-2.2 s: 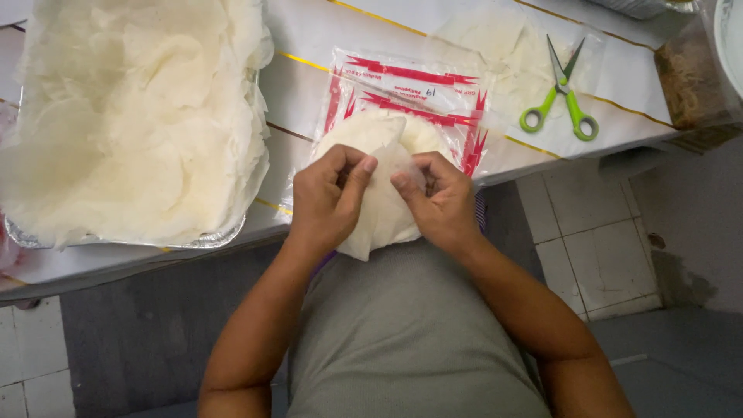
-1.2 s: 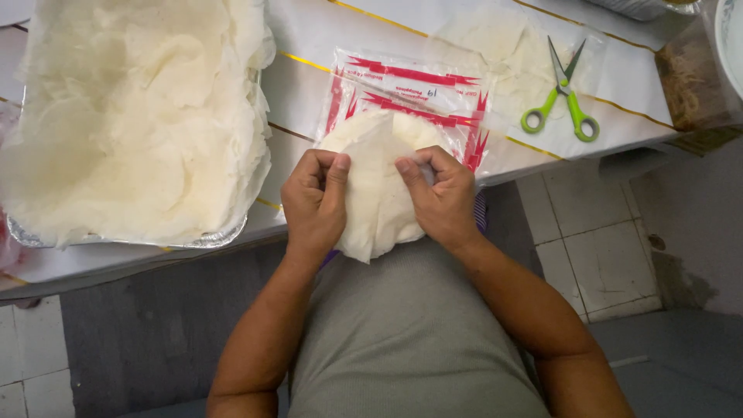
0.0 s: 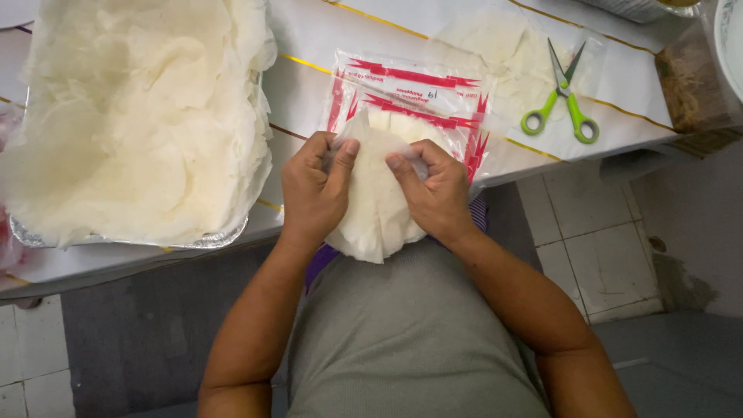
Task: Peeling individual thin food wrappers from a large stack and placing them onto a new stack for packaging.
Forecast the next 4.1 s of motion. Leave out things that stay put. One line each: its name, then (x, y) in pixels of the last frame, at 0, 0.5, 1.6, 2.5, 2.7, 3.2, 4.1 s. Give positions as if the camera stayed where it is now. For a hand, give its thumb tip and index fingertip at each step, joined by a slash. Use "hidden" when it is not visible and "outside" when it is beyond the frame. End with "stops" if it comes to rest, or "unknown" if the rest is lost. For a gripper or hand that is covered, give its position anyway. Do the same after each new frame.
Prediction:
thin round food wrappers stuck together: (371, 189) (369, 189) (366, 188) (369, 187) (368, 184) (366, 173) (366, 171)
left hand: (350, 139)/(349, 152) (339, 144)/(341, 155) (319, 142)/(321, 155) (334, 173)/(335, 181) (321, 166)/(326, 175) (327, 158)/(331, 166) (322, 156)/(318, 165)
right hand: (390, 151)/(396, 162) (394, 151)/(398, 165) (397, 152)/(401, 166) (400, 151)/(404, 166) (403, 154)/(407, 168) (373, 181)/(388, 165) (392, 181)/(392, 174)

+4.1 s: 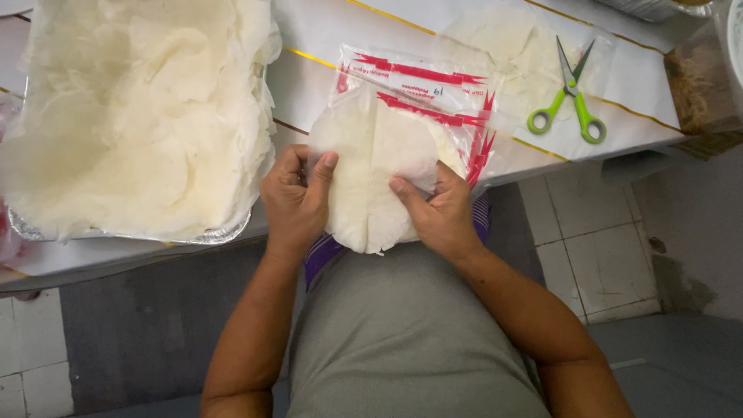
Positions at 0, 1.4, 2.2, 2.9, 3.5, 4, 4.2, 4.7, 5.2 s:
thin round food wrappers stuck together: (371, 170) (378, 182) (376, 179) (375, 179) (375, 179) (376, 180) (377, 182) stops
left hand: (327, 153)/(323, 162) (364, 185)/(353, 176) (348, 170)/(337, 166) (340, 169)/(332, 164) (338, 168)/(329, 165) (344, 178)/(336, 174) (345, 181)/(337, 177) (347, 184)/(341, 178) (343, 188)/(337, 186)
right hand: (398, 180)/(398, 173) (380, 187)/(386, 186) (398, 180)/(403, 179) (399, 180)/(404, 182) (400, 184)/(406, 180) (394, 184)/(401, 179) (409, 176)/(414, 170) (406, 171)/(407, 167) (404, 169)/(404, 173)

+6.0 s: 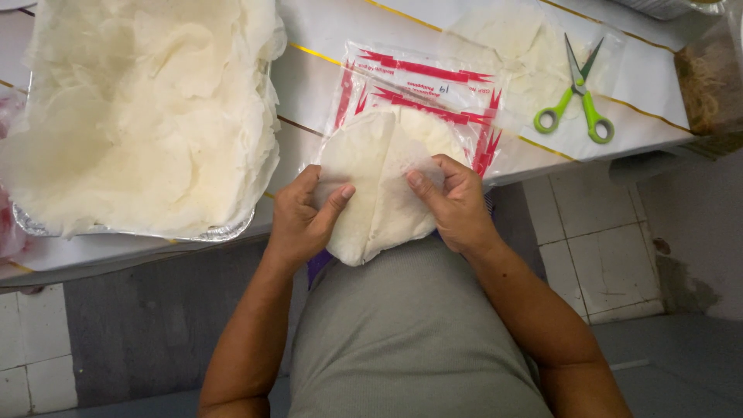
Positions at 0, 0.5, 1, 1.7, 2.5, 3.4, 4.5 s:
thin round food wrappers stuck together: (377, 186) (378, 185) (377, 185) (376, 185) (376, 180) (369, 154) (373, 177)
left hand: (345, 186)/(337, 188) (346, 186)/(338, 190) (346, 183)/(340, 186) (346, 180)/(340, 183) (345, 169)/(340, 175) (335, 134)/(326, 130) (342, 166)/(335, 158)
right hand: (405, 169)/(407, 172) (405, 172)/(407, 176) (401, 175)/(404, 179) (397, 178)/(399, 181) (391, 187)/(397, 175) (411, 175)/(433, 128) (408, 170)/(414, 166)

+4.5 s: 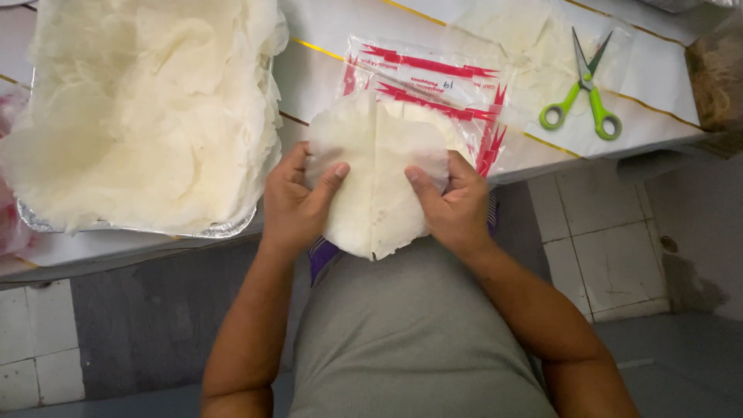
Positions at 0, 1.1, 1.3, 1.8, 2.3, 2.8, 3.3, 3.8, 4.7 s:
thin round food wrappers stuck together: (376, 173) (378, 176) (386, 169) (388, 171) (380, 176) (376, 181) (378, 190) (383, 194) (392, 189)
left hand: (344, 162)/(337, 154) (367, 211)/(316, 152) (373, 212)/(320, 156) (360, 203)/(328, 155) (345, 199)/(336, 170) (332, 203)/(324, 167) (332, 206)/(327, 171) (333, 207)/(328, 172) (362, 203)/(346, 142)
right hand: (411, 166)/(418, 162) (395, 198)/(399, 182) (408, 184)/(406, 170) (396, 197)/(407, 175) (398, 193)/(409, 176) (396, 197)/(406, 178) (412, 203)/(420, 183) (430, 206)/(438, 191) (416, 208)/(430, 187)

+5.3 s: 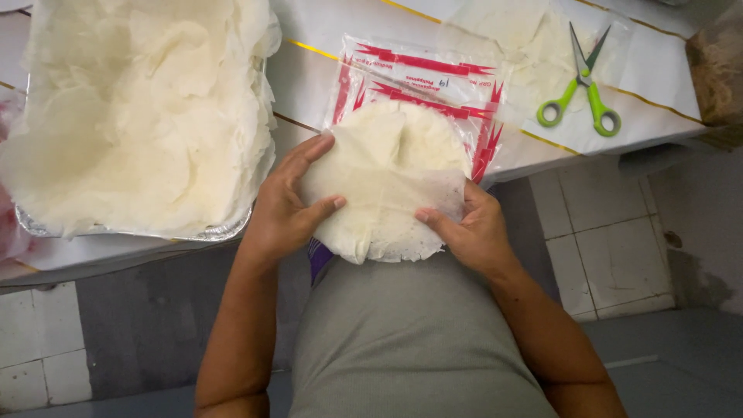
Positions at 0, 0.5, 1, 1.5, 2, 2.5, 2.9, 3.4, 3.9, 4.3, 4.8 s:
thin round food wrappers stuck together: (382, 190) (385, 189) (387, 190) (401, 177) (394, 187) (388, 192) (388, 193) stops
left hand: (342, 199)/(329, 138) (343, 202)/(331, 139) (350, 222)/(308, 163) (379, 215)/(362, 175) (364, 215)/(345, 168) (348, 219)/(336, 167) (345, 221)/(340, 171) (339, 223)/(339, 172) (335, 217)/(311, 168) (367, 239)/(331, 189) (354, 224)/(332, 181)
right hand: (415, 213)/(425, 188) (422, 212)/(431, 190) (406, 236)/(420, 198) (418, 200)/(432, 170) (420, 212)/(434, 194) (418, 222)/(428, 202) (424, 225)/(436, 212) (426, 225)/(435, 205) (428, 216)/(438, 201) (407, 240)/(416, 215) (423, 239)/(430, 210)

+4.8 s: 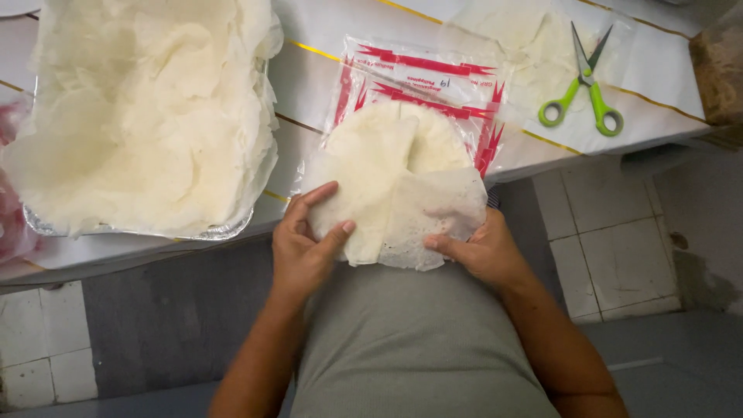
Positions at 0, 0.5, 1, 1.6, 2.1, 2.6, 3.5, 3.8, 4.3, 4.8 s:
left hand: (355, 226)/(333, 183) (347, 223)/(331, 177) (337, 221)/(326, 177) (339, 225)/(328, 178) (339, 226)/(328, 179) (337, 221)/(324, 172) (331, 225)/(310, 176) (356, 207)/(329, 156) (388, 178)/(365, 126) (380, 173)/(369, 169)
right hand: (424, 240)/(431, 212) (421, 242)/(427, 216) (424, 246)/(428, 218) (425, 246)/(430, 224) (424, 247)/(428, 226) (422, 246)/(425, 221) (433, 212)/(439, 204) (437, 191)/(443, 191) (435, 199)/(449, 197) (442, 193)/(456, 189)

